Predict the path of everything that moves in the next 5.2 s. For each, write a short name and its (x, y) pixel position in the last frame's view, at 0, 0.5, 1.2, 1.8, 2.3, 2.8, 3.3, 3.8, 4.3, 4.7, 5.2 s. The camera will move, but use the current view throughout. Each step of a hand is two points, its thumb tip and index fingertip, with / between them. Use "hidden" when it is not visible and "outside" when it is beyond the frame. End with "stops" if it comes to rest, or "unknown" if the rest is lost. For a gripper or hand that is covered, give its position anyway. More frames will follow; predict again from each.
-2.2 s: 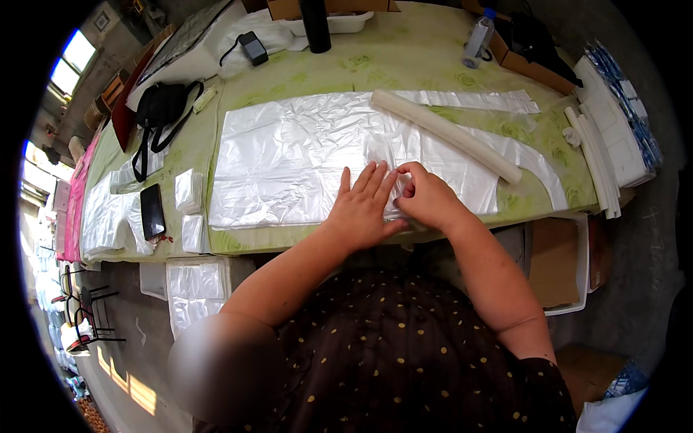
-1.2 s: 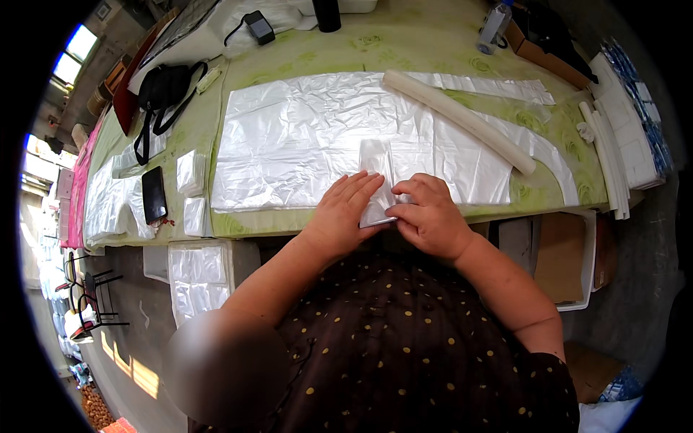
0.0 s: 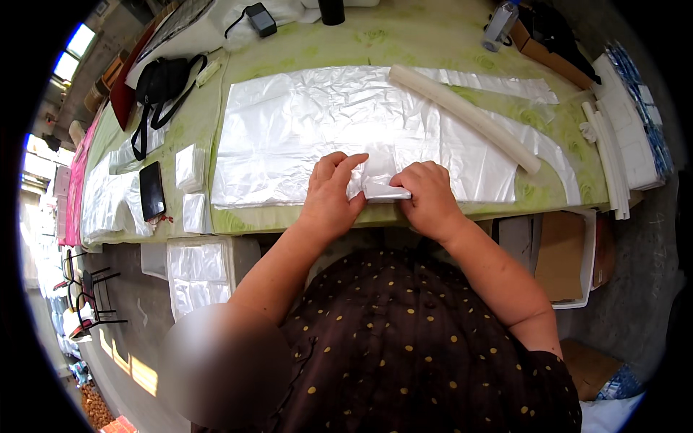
cream-white rolling tube: (468, 114) (468, 114) (468, 114) (468, 114) (468, 114) (468, 114) (468, 114) (468, 114) (461, 109) (447, 145) (436, 173)
thin white plastic apron: (380, 179) (380, 177) (377, 161) (378, 168) (389, 249) (384, 241) (194, 209) (192, 201) (191, 211) stops
left hand: (362, 190)/(363, 171) (362, 191)/(365, 183) (373, 178)/(370, 152) (373, 246)/(374, 236) (376, 228)/(380, 228) (374, 241)/(374, 233) (186, 204)/(190, 190) (209, 199)/(173, 192) (237, 188)/(199, 161) (427, 195)/(436, 156) (455, 199)/(454, 168)
right hand: (402, 197)/(396, 186) (401, 195)/(398, 188) (396, 176)/(404, 176) (395, 182)/(388, 156) (398, 239)/(400, 213) (397, 228)/(401, 216) (408, 224)/(409, 216) (412, 229)/(412, 223) (507, 164)/(508, 140) (455, 214)/(468, 180) (466, 216)/(475, 190)

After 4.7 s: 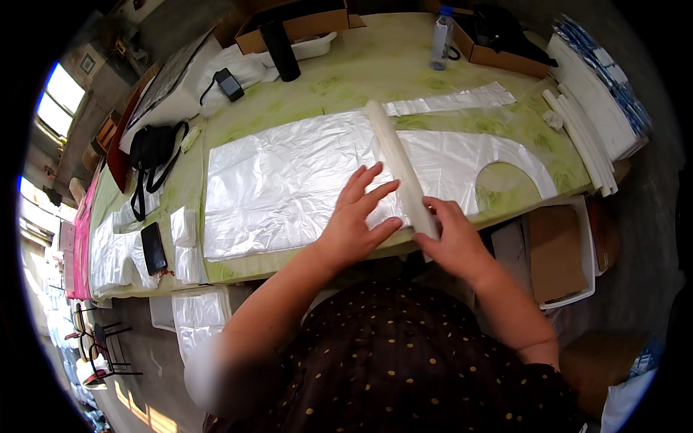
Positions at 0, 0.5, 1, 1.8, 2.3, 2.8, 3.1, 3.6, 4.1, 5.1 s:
cream-white rolling tube: (403, 173) (399, 202) (396, 200) (392, 201) (392, 201) (392, 201) (392, 201) (392, 201) (392, 201) (386, 201)
thin white plastic apron: (325, 179) (325, 179) (325, 179) (342, 176) (340, 174) (338, 173) (342, 174) (344, 172) (343, 187) (327, 182)
left hand: (388, 224)/(389, 187) (419, 223)/(413, 194) (422, 212)/(413, 178) (446, 200)/(439, 192) (439, 180)/(432, 178) (435, 173)/(430, 173) (434, 174)/(428, 173) (464, 146)/(451, 137) (309, 143)/(299, 130) (372, 210)/(369, 172)
right hand: (420, 236)/(429, 201) (434, 236)/(440, 210) (443, 239)/(446, 213) (453, 250)/(450, 238) (469, 206)/(469, 193) (465, 195)/(464, 188) (452, 182)/(455, 181) (458, 177)/(449, 144) (500, 153)/(516, 142) (397, 232)/(389, 218)

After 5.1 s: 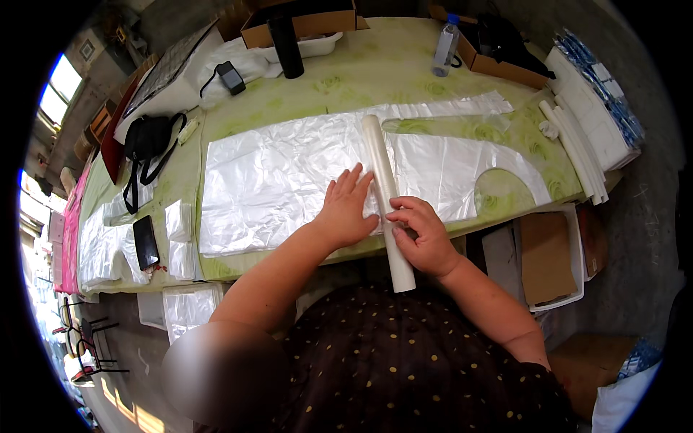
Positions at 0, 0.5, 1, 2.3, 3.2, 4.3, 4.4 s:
cream-white rolling tube: (388, 201) (356, 207) (349, 211) (347, 206) (266, 213) (291, 202) (297, 204)
thin white plastic apron: (325, 182) (321, 181) (314, 175) (327, 172) (266, 187) (276, 166) (282, 167)
left hand: (374, 210)/(371, 173) (370, 203)/(367, 180) (357, 213)/(360, 187) (321, 201)/(314, 187) (253, 234)/(250, 200) (268, 183)/(289, 173) (280, 181)/(303, 171)
right hand: (399, 233)/(392, 218) (403, 222)/(400, 209) (369, 141)/(381, 125) (337, 230)/(321, 202) (386, 271)/(379, 266) (359, 286)/(352, 239) (348, 292)/(342, 236)

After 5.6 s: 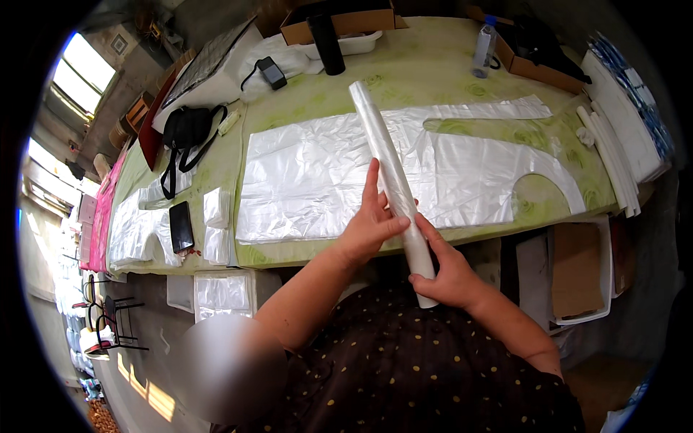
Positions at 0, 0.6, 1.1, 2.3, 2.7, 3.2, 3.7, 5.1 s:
cream-white rolling tube: (394, 186) (408, 207) (448, 252) (427, 139) (432, 141) (448, 137) stops
thin white plastic apron: (383, 154) (394, 184) (401, 197) (394, 217) (395, 212) (390, 197) (389, 190) (404, 208)
left hand: (407, 219)/(374, 164) (356, 134)/(356, 133) (357, 139)/(357, 142) (383, 255)/(407, 233) (385, 255)/(409, 234) (382, 224)/(367, 183) (397, 222)/(390, 178) (382, 222)/(381, 216)
right hand: (413, 280)/(418, 215) (444, 296)/(440, 238) (501, 350)/(495, 315) (473, 171)/(473, 148) (479, 171)/(479, 144) (406, 219)/(411, 212) (405, 201)/(407, 192) (415, 222)/(416, 197)

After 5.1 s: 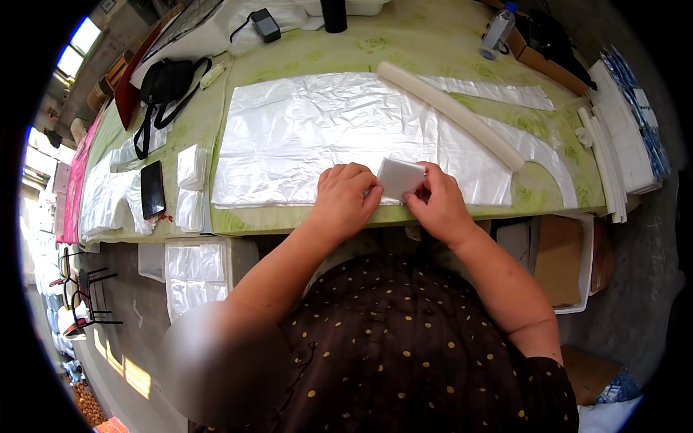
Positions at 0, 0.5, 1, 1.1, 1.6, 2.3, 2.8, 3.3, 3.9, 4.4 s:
thin white plastic apron: (400, 179) (403, 175) (400, 175) (398, 180) (385, 240) (396, 245) (390, 244) (186, 205) (191, 199) (188, 210)
left hand: (375, 191)/(374, 185) (397, 197)/(403, 158) (385, 253)/(391, 233) (381, 250)/(381, 235) (391, 242)/(416, 235) (382, 240)/(385, 244) (378, 252)/(369, 232) (174, 213)/(175, 200) (208, 202)/(171, 188) (287, 194)/(265, 154)
right hand: (410, 195)/(414, 168) (408, 194)/(419, 147) (405, 185)/(410, 160) (404, 190)/(406, 166) (409, 244)/(412, 213) (414, 235)/(416, 223) (409, 228)/(412, 218) (409, 227)/(410, 220) (408, 233)/(408, 224) (501, 169)/(504, 143)

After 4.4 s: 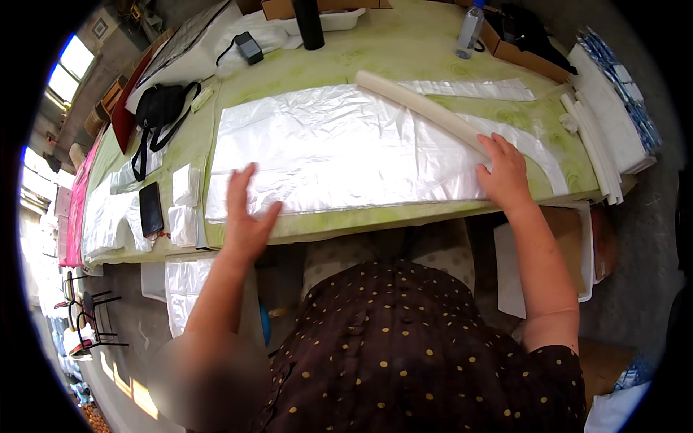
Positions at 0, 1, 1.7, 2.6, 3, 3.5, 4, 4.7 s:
cream-white rolling tube: (431, 110) (405, 175) (406, 174) (391, 176) (384, 175) (348, 182) (349, 185) (352, 180)
thin white plastic apron: (349, 149) (402, 155) (386, 150) (342, 149) (338, 149) (335, 152) (346, 158) (331, 157)
left hand: (276, 206)/(252, 169) (410, 204)/(414, 180) (424, 156)/(400, 108) (374, 165)/(377, 136) (375, 160)/(381, 130) (358, 181)/(364, 162) (352, 183)/(360, 168) (356, 175)/(351, 142)
right hand: (484, 164)/(484, 139) (489, 163)/(500, 144) (432, 164)/(431, 109) (419, 237)/(412, 222) (400, 244)/(393, 230) (393, 176)/(394, 147) (485, 109)/(508, 108) (383, 145)/(386, 104)

